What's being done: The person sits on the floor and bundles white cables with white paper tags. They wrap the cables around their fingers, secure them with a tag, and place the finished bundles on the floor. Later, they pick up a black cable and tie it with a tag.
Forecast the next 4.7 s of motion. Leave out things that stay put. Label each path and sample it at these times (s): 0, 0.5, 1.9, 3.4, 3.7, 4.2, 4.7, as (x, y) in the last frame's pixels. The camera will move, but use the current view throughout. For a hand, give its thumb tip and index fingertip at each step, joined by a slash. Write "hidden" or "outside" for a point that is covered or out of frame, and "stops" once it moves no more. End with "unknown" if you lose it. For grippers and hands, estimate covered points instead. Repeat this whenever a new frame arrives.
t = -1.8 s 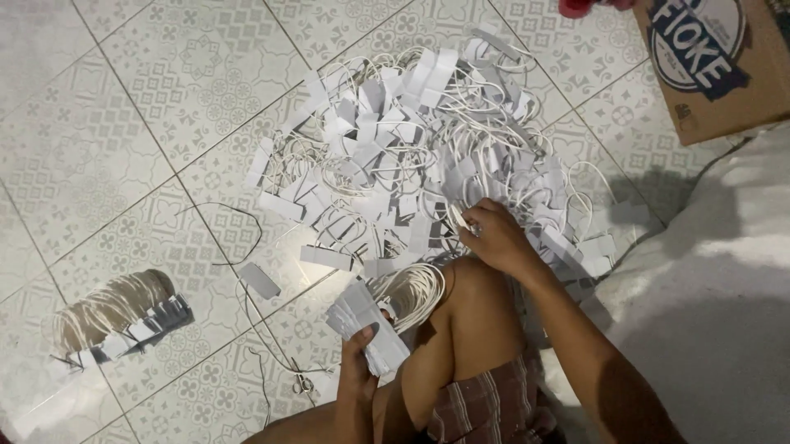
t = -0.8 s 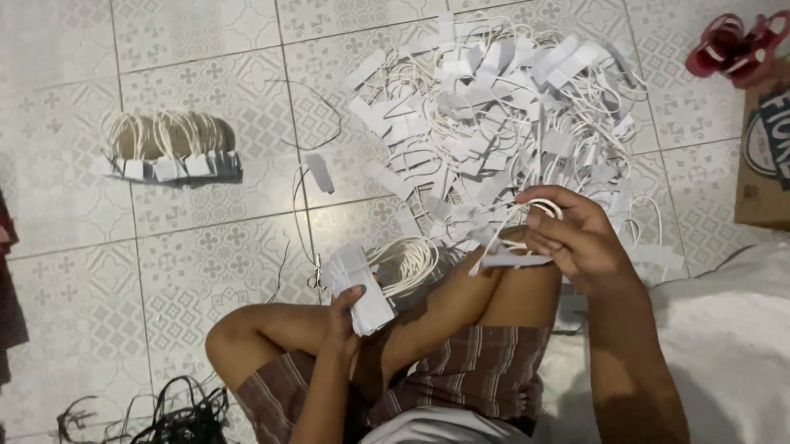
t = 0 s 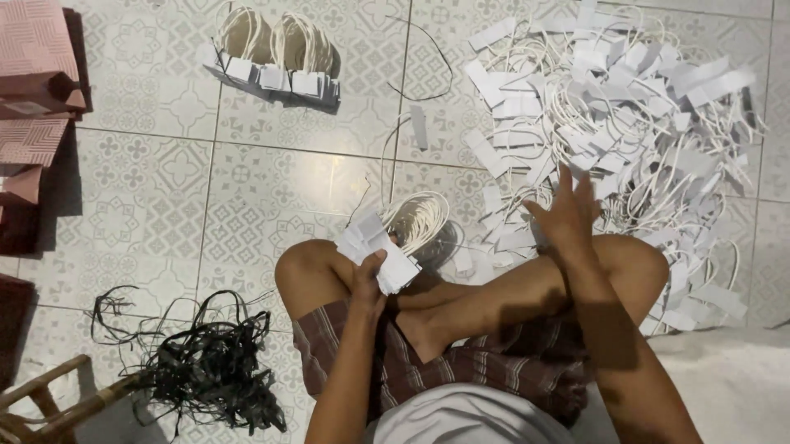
thick bundle of white cord loops with paper tags: (395, 238) (437, 226) (455, 224) (430, 216) (404, 203) (430, 154) (375, 156)
small metal scissors: (386, 231) (386, 231) (386, 231) (386, 231) (386, 231) (323, 204) (263, 179)
loose white cord with a paper tag: (417, 127) (417, 127) (409, 126) (380, 94) stops
thin black string: (360, 201) (360, 201) (360, 201) (360, 201) (360, 201) (345, 214) (260, 166)
left hand: (386, 247)/(381, 231) (453, 246)/(407, 207) (381, 173)/(376, 140) (499, 223)/(506, 221) (472, 205)/(450, 203) (386, 234)/(386, 226) (272, 193)/(265, 188)
right hand: (526, 202)/(564, 167) (441, 253)/(445, 234) (476, 259)/(481, 228) (444, 240)/(450, 211) (433, 232)/(440, 200) (423, 179)/(444, 145) (371, 174)/(378, 158)

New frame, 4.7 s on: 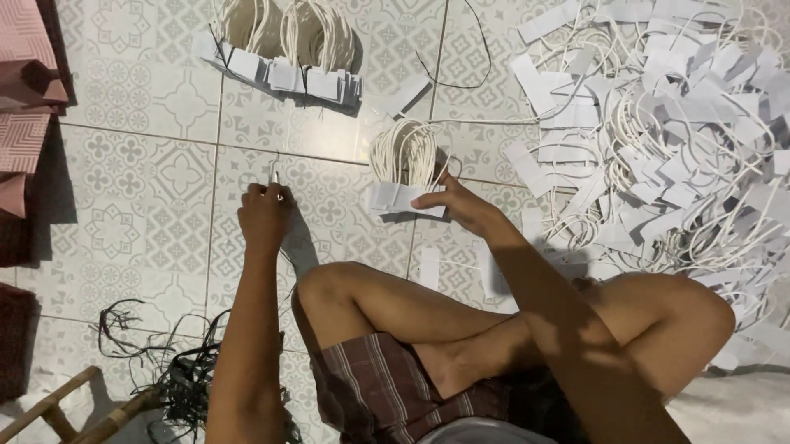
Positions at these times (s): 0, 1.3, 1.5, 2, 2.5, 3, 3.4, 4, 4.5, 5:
thick bundle of white cord loops with paper tags: (406, 175) (425, 171) stops
thin black string: (273, 173) (265, 217) stops
small bunch of white cord loops with paper tags: hidden hidden hidden (527, 257) (523, 249) (501, 260) (491, 271) (494, 260) (482, 268) (479, 263)
left hand: (286, 200)/(279, 195) (522, 321)/(520, 300) (490, 253)/(486, 221) (487, 273)/(499, 252) (493, 272)/(493, 241) (500, 264)/(499, 262) (502, 282)/(500, 271) (476, 258)/(464, 230) (459, 269)/(458, 249) (465, 260)/(459, 243)
right hand: (404, 205)/(410, 178) (465, 184)/(488, 163) (482, 220)/(496, 196) (583, 233)/(589, 212) (571, 222)/(569, 215) (529, 245)/(526, 238) (485, 291)/(483, 265) (514, 247)/(520, 226) (504, 262)/(506, 242) (504, 249)/(507, 236)

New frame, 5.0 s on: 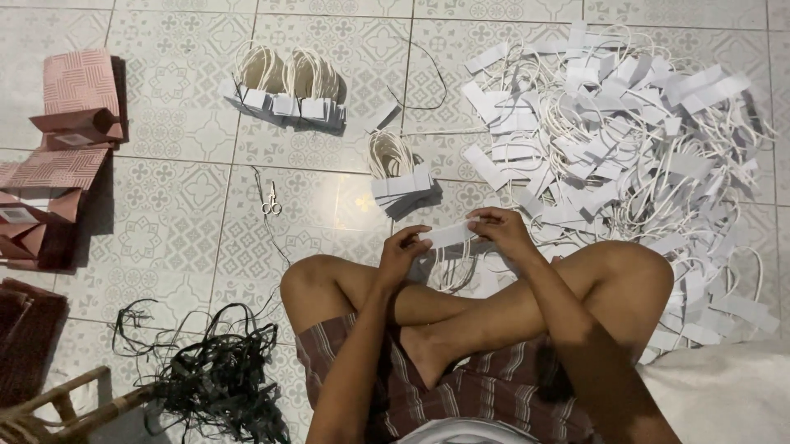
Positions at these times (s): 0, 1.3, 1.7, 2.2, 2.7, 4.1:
small bunch of white cord loops with paper tags: (449, 245) (445, 243) (431, 251) (430, 257) (433, 257) (422, 249)
left hand: (435, 241)/(430, 228) (450, 250)/(437, 228) (429, 245)/(429, 239) (394, 225)/(419, 226) (401, 219)/(429, 225) (394, 217)/(416, 213)
right hand: (465, 225)/(469, 216) (450, 245)/(447, 239) (455, 243)/(448, 234) (455, 243)/(454, 241) (450, 245)/(447, 242) (450, 243)/(446, 238)

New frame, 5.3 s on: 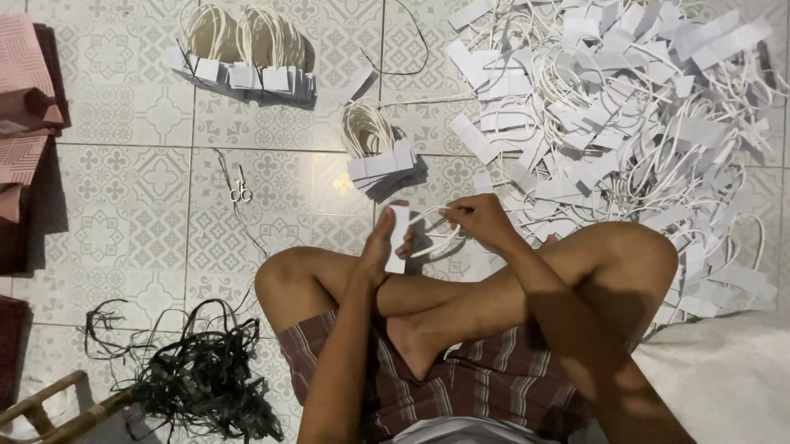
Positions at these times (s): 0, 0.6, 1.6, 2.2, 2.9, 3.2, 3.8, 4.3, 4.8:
small bunch of white cord loops with paper tags: (413, 237) (423, 243) (408, 234) (426, 247) (414, 235) (415, 236) (496, 210) (559, 215) (593, 230)
pair of white cord loops with paper tags: hidden hidden hidden hidden hidden hidden hidden (678, 264) (660, 269)
left hand: (389, 206)/(410, 203) (409, 213)/(428, 216) (372, 207)/(394, 200) (414, 217)/(436, 224) (387, 205)/(400, 190) (389, 203)/(420, 231) (477, 177)/(484, 171) (542, 176)/(550, 173) (574, 193)/(586, 189)
right hand: (446, 213)/(445, 210) (448, 208)/(447, 205) (437, 219)/(437, 216) (445, 210)/(444, 204) (442, 210)/(436, 191) (457, 207)/(456, 183) (702, 224)/(705, 212) (692, 252)/(696, 257) (657, 267)/(659, 265)

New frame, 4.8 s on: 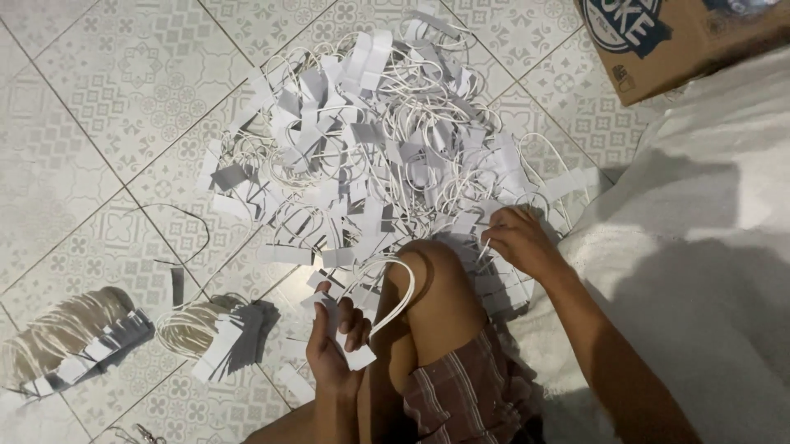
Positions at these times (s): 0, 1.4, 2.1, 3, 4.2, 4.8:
small bunch of white cord loops with paper tags: (362, 313) outside outside outside outside outside
pair of white cord loops with paper tags: (489, 244) (426, 424) (344, 437) outside outside hidden
left hand: (320, 303)/(330, 289) outside outside outside outside outside
right hand: (486, 243)/(485, 242) (423, 392)/(406, 411) outside/(324, 425) outside outside (304, 426)/(313, 439)

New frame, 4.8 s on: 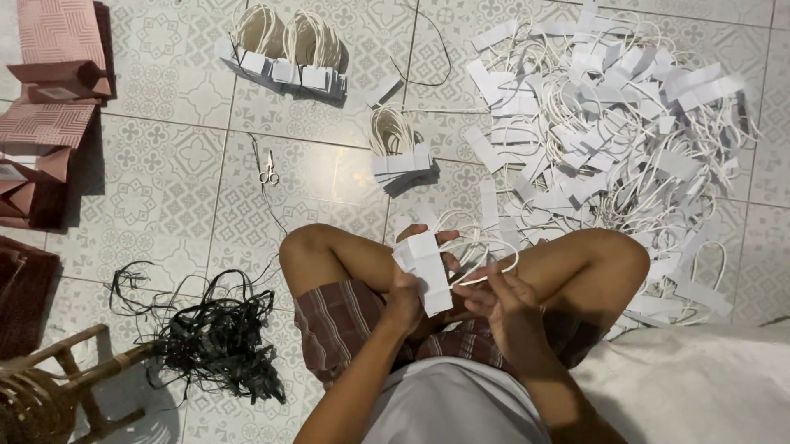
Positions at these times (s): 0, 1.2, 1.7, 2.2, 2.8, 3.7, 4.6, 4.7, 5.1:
small bunch of white cord loops with paper tags: (439, 265) (470, 259) (459, 274) (466, 283) (502, 282) (603, 257) (605, 251) (605, 252) (585, 243)
left hand: (402, 283)/(425, 230) (473, 265)/(431, 218) (467, 250)/(475, 187) (453, 230)/(463, 209) (493, 235)/(489, 218) (577, 241)/(583, 217) (592, 220)/(596, 217) (593, 222)/(597, 218) (576, 213)/(577, 204)
right hand: (491, 266)/(480, 279) (512, 247)/(518, 237) (507, 232)/(503, 219) (509, 247)/(506, 236) (530, 244)/(532, 246) (657, 254)/(642, 243) (676, 257)/(685, 251) (670, 249)/(674, 243) (694, 243)/(694, 228)

